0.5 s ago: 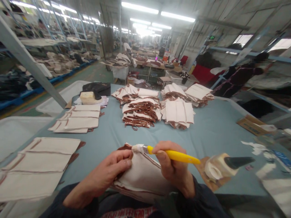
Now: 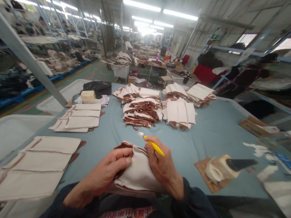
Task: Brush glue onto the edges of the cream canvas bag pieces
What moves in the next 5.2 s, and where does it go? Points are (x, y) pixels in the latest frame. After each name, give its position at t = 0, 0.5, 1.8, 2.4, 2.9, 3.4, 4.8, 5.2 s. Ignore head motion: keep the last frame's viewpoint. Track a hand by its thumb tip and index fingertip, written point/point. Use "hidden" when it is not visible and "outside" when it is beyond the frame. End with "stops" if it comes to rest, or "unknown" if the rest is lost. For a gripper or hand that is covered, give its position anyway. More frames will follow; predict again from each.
yellow-handled glue brush: (152, 144) (161, 130) hidden (160, 142) hidden hidden (152, 174) (151, 170)
cream canvas bag piece with brown lining: (138, 170) (145, 158) (131, 156) (135, 149) (137, 159) (138, 163) (131, 159) (130, 154)
left hand: (137, 159)/(140, 163) (131, 166)/(133, 171) (127, 163)/(133, 157) (130, 139)/(135, 146) (135, 150)/(141, 154) (136, 155)/(141, 157) (123, 168)/(125, 178) (128, 167)/(130, 175)
right hand: (150, 142)/(145, 141) (158, 126)/(153, 130) unknown

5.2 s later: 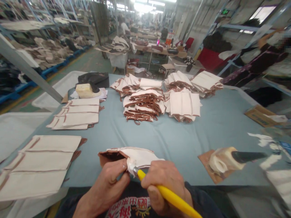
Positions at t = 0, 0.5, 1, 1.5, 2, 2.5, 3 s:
yellow-handled glue brush: (161, 190) (174, 154) (177, 155) (172, 161) (168, 148) (145, 155) (130, 145)
cream canvas bag piece with brown lining: (133, 160) (143, 162) (147, 168) (142, 172) (130, 171) (119, 169) (108, 169)
left hand: (131, 172)/(133, 181) (133, 159)/(136, 164) (140, 168)/(147, 166) (133, 170)/(139, 171) unknown
right hand: (156, 181)/(147, 185) (174, 150)/(162, 159) (166, 151)/(156, 155) (162, 152)/(153, 155) (160, 146)/(151, 146) (144, 154)/(140, 151) (125, 144)/(127, 142)

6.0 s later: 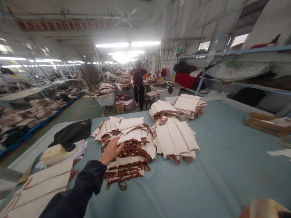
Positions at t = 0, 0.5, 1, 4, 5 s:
cream canvas bag piece with brown lining: (127, 137) (126, 140) outside outside outside
left hand: (122, 144)/(120, 140) (126, 149)/(125, 146) outside outside outside

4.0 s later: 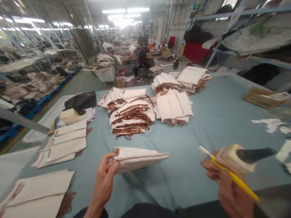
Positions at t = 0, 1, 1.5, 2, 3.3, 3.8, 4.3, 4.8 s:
yellow-handled glue brush: (226, 171) (163, 162) (144, 197) hidden (120, 202) (133, 191) (138, 193) (136, 191)
cream canvas bag piece with brown lining: (139, 159) (126, 184) (119, 211) outside (101, 187) (104, 184) (106, 187) (106, 189)
left hand: (118, 160)/(116, 157) (114, 186)/(125, 185) (104, 208)/(124, 189) (95, 217)/(116, 198) (92, 208)/outside (98, 202)/(101, 217) (101, 207)/outside (101, 211)/outside
right hand: (219, 169)/(214, 164) (167, 157)/(155, 160) (142, 193)/(130, 199) unknown

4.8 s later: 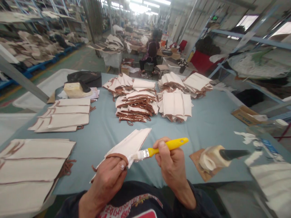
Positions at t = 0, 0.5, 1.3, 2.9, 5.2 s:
yellow-handled glue brush: (160, 148) (168, 138) (148, 143) (163, 176) (166, 168)
cream canvas bag piece with brown lining: (125, 150) (124, 150) (130, 159) (143, 165) (124, 151)
left hand: (122, 163)/(127, 171) (119, 158)/(123, 168) (124, 155)/(129, 153) (132, 157)/(138, 157) (122, 167)/(125, 178)
right hand: (162, 139)/(155, 151) (165, 130)/(161, 140) (159, 132)/(150, 142) (157, 187)/(154, 177) (163, 162)/(153, 169)

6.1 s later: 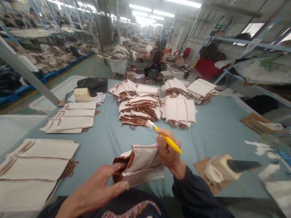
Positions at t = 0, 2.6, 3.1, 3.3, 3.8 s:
yellow-handled glue brush: (165, 137) (173, 156) (171, 157) (171, 157) (160, 164)
cream canvas bag piece with brown lining: (141, 165) (127, 148) (133, 147) (128, 148) (127, 151)
left hand: (126, 182)/(129, 175) (127, 159)/(127, 172) (126, 159)/(129, 170) (127, 159)/(129, 170) (125, 161)/(127, 172)
right hand: (159, 136)/(155, 133) (163, 152)/(154, 155) unknown

